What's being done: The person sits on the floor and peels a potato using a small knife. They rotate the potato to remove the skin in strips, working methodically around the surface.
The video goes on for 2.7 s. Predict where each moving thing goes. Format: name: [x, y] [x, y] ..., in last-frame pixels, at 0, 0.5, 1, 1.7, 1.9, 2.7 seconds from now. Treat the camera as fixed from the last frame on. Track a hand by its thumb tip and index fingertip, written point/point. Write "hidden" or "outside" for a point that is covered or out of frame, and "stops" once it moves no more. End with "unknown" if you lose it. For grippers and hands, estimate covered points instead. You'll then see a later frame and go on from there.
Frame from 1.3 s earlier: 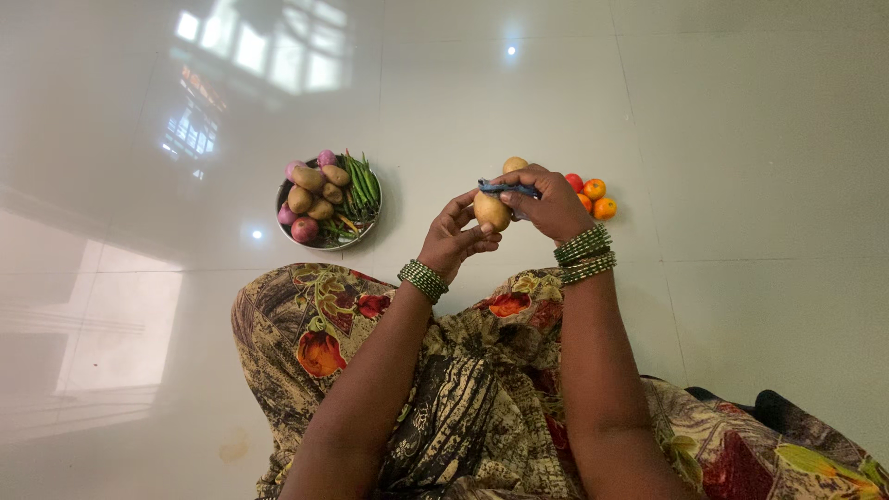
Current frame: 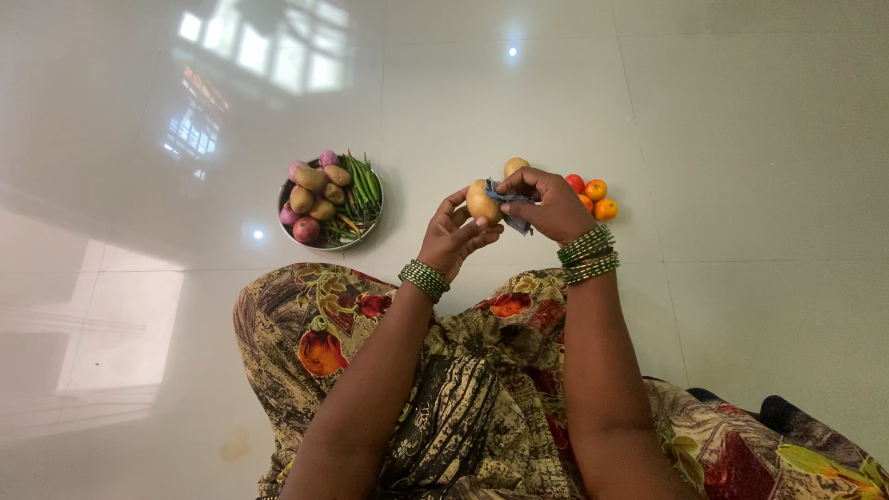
small blue-grey cloth: [510, 208] [507, 210] [513, 191] [510, 187] [513, 196] [500, 213]
right hand: [503, 208]/[500, 191] [499, 212]/[495, 196] [510, 192]/[503, 182] [516, 187]/[503, 183] [515, 191]/[504, 185] [497, 215]/[493, 202]

